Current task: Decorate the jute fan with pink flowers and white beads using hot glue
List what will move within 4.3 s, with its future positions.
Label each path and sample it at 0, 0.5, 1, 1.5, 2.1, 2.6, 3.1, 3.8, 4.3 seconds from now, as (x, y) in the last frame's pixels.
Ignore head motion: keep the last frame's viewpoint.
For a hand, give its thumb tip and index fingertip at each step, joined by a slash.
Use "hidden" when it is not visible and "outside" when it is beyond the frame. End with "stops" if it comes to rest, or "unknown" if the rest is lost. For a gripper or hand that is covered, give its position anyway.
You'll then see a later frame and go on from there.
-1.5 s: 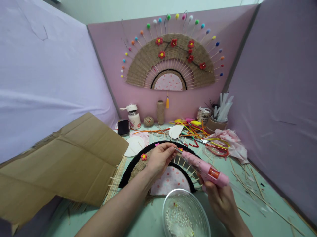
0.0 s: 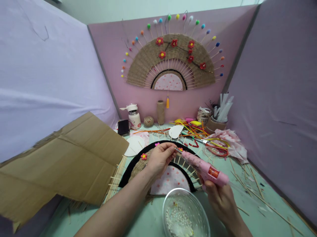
pink hot glue gun: (206, 169) (206, 169) (206, 169) (206, 169) (206, 169) (213, 173) (212, 173) stops
left hand: (178, 146)/(176, 147) (178, 146)/(176, 147) (177, 146)/(176, 147) (177, 146)/(176, 147) (177, 146)/(176, 147) (174, 144)/(173, 146) (146, 128)/(142, 130) (148, 135)/(145, 136) (148, 137)/(145, 137)
right hand: (203, 177)/(195, 171) (203, 177)/(195, 172) (204, 177)/(195, 172) (203, 177)/(196, 174) (203, 176)/(195, 173) (212, 183)/(200, 173) (209, 183)/(201, 179) (209, 184)/(196, 170) (206, 183)/(194, 167)

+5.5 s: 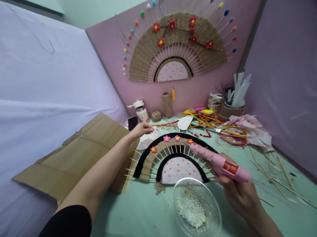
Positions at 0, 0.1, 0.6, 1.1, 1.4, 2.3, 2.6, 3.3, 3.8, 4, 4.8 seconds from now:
pink hot glue gun: (221, 164) (221, 164) (218, 163) (216, 161) (215, 161) (215, 161) (214, 161) (213, 161) stops
left hand: (155, 130)/(153, 130) (155, 129)/(152, 129) (148, 124)/(148, 127) (148, 127)/(149, 129) (148, 128)/(150, 130) (148, 127)/(149, 128) (147, 126)/(149, 125) (169, 119)/(171, 116) (169, 119)/(171, 115) (169, 119)/(171, 115) (148, 121)/(146, 123)
right hand: (216, 173)/(203, 160) (217, 173)/(206, 164) (216, 172)/(204, 161) (213, 170)/(201, 157) (212, 170)/(201, 155) (213, 170)/(205, 159) (212, 171)/(202, 157) (214, 173)/(208, 170) (218, 174)/(210, 172) (216, 174)/(210, 172) (210, 169)/(208, 171)

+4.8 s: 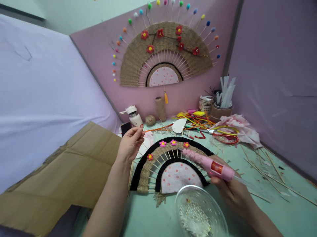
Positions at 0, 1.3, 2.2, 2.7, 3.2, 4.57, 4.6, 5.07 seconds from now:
left hand: (143, 128)/(141, 130) (172, 146)/(171, 148) (174, 148)/(172, 151) stops
right hand: (211, 175)/(208, 176) (213, 181)/(205, 178) (210, 179)/(205, 180) stops

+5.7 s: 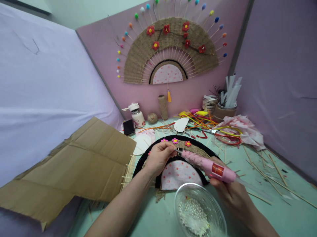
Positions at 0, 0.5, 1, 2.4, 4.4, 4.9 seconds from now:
pink hot glue gun: (210, 167) (213, 168) hidden (221, 172) (220, 170) (225, 165)
left hand: (177, 146)/(175, 150) (173, 143)/(171, 146) (140, 133)/(138, 135) (146, 138)/(143, 141) (140, 136)/(139, 131) (137, 153)/(135, 147)
right hand: (212, 178)/(209, 178) (216, 182)/(204, 175) unknown

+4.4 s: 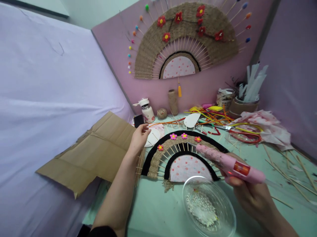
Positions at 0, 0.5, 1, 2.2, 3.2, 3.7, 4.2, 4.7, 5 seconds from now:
pink hot glue gun: (231, 165) (237, 161) hidden hidden hidden outside stops
jute fan with black trim and pink flowers: (184, 154) (184, 154) (184, 154) (184, 153) (177, 142) (179, 146) (176, 152) (179, 153) (179, 152)
left hand: (150, 129)/(149, 125) (147, 145)/(145, 139) (143, 150)/(142, 144) (144, 178)/(142, 174) (143, 152)/(141, 145) (142, 155)/(140, 156) (128, 166)/(128, 161) (138, 139)/(143, 127) (139, 138)/(146, 127)
right hand: (228, 175)/(209, 151) (236, 165)/(224, 167) unknown

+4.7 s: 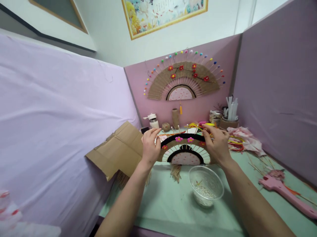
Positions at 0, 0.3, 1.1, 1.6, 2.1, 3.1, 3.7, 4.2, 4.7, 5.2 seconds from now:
jute fan with black trim and pink flowers: (185, 150) (185, 150) (185, 150) (185, 150) (187, 150) (188, 149) (191, 148) (189, 149) (185, 148) (184, 148)
left hand: (157, 137)/(161, 129) (158, 137)/(163, 130) (153, 143)/(156, 132) (154, 141)/(155, 130) (166, 135)/(172, 125) (176, 132)/(186, 121) (191, 131)/(202, 123) (157, 152)/(149, 143) (160, 162)/(149, 157) (167, 160)/(164, 156)
right hand: (204, 131)/(201, 126) (203, 131)/(201, 126) (203, 131)/(201, 126) (203, 131)/(201, 126) (203, 130)/(202, 126) (204, 130)/(201, 126) (204, 130)/(201, 125) (205, 130)/(205, 122) (207, 132)/(207, 125) (210, 131)/(209, 125)

